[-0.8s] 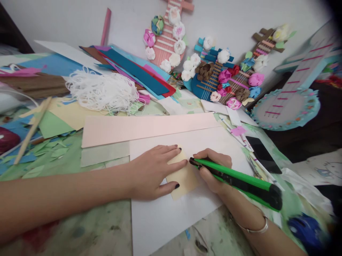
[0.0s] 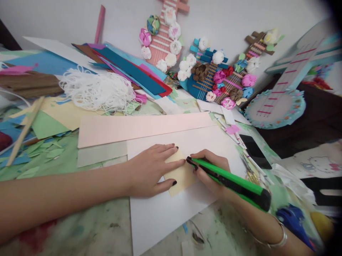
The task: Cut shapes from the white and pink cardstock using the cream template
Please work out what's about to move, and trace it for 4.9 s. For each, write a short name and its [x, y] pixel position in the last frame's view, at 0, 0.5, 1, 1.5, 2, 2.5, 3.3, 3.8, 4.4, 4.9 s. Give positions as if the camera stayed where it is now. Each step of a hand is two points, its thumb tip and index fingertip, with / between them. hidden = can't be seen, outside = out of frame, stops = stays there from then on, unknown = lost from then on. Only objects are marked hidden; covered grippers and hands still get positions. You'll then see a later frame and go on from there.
green utility knife: [229, 182] [226, 193] [229, 198] [231, 198] [234, 200] [237, 202] [239, 205] [241, 208] [245, 213] [246, 214]
left hand: [174, 180]/[185, 163] [173, 181]/[185, 163] [174, 180]/[185, 163] [173, 180]/[186, 163] [173, 180]/[185, 163] [173, 180]/[187, 167] [173, 180]/[187, 168] [173, 180]/[189, 170] stops
right hand: [198, 168]/[193, 161] [198, 173]/[195, 164] [201, 175]/[196, 166] [202, 175]/[197, 169] [203, 176]/[198, 169] [206, 178]/[199, 172] [206, 180]/[199, 174] [206, 182]/[202, 174] [212, 186]/[204, 178] [212, 189]/[205, 179]

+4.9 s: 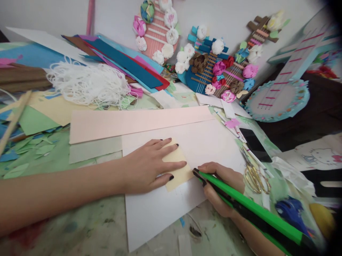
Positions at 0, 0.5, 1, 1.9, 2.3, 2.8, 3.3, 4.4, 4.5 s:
green utility knife: [245, 208] [248, 211] [249, 212] [244, 148] [184, 122] [186, 122] [187, 123] [180, 128] [180, 128]
left hand: [170, 175]/[186, 165] [171, 175]/[186, 165] [170, 175]/[186, 165] [173, 175]/[178, 154] stops
right hand: [210, 183]/[202, 173] [212, 185]/[203, 176] [215, 186]/[206, 178] [215, 144]/[214, 134] [168, 129]/[172, 125] [179, 116]/[177, 122] [181, 115]/[176, 121] [165, 128]/[169, 132] [166, 128]/[169, 132]

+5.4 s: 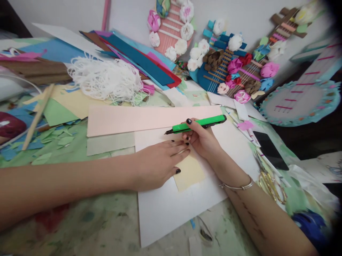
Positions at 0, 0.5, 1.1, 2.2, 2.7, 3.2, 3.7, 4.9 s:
right hand: [188, 120]/[188, 127] [183, 125]/[185, 130] [182, 127]/[183, 130] [182, 126]/[185, 131] [180, 126]/[184, 132] [181, 126]/[186, 131] [184, 126]/[189, 132] [181, 126]/[182, 131]

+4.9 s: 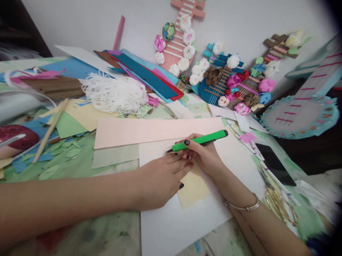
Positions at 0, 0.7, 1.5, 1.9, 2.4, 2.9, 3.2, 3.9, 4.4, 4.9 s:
green utility knife: [198, 142] [200, 141] [204, 140] [204, 140] [206, 140] [208, 140] [209, 139] [207, 139] [208, 140] [210, 139]
right hand: [184, 140]/[185, 144] [184, 141]/[188, 145] [188, 140]/[192, 144] [189, 140]/[193, 145] [191, 139]/[195, 143] [192, 138]/[197, 144] [195, 137]/[199, 143] [192, 138]/[196, 144] [193, 138]/[198, 143] [195, 137]/[200, 144]

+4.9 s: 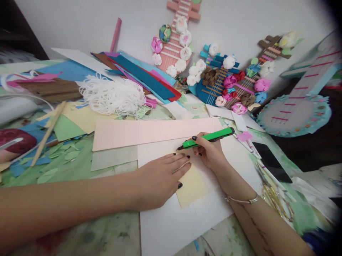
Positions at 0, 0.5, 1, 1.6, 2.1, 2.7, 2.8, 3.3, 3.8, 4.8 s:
green utility knife: [207, 139] [206, 139] [206, 139] [208, 139] [210, 138] stops
right hand: [193, 138]/[198, 144] [192, 138]/[197, 143] [190, 139]/[193, 144] [192, 138]/[196, 143] [195, 138]/[198, 143] [196, 138]/[200, 142] [196, 138]/[200, 143] [197, 137]/[202, 142] [199, 137]/[204, 141] [199, 135]/[202, 139]

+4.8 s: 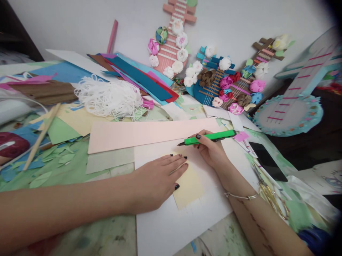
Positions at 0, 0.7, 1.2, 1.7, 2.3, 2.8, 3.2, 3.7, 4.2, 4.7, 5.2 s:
green utility knife: [208, 138] [192, 143] [193, 143] [195, 142] [198, 141] [200, 141] [202, 140] [205, 139] [208, 138] [211, 138] [212, 138]
right hand: [196, 136]/[198, 140] [180, 143]/[179, 145] [180, 143]/[181, 145] [183, 142]/[183, 145] [186, 141]/[185, 144] [188, 140]/[188, 143] [191, 140]/[191, 143] [193, 139]/[194, 142] [197, 138]/[197, 141] [200, 138]/[200, 141] [201, 137]/[202, 140]

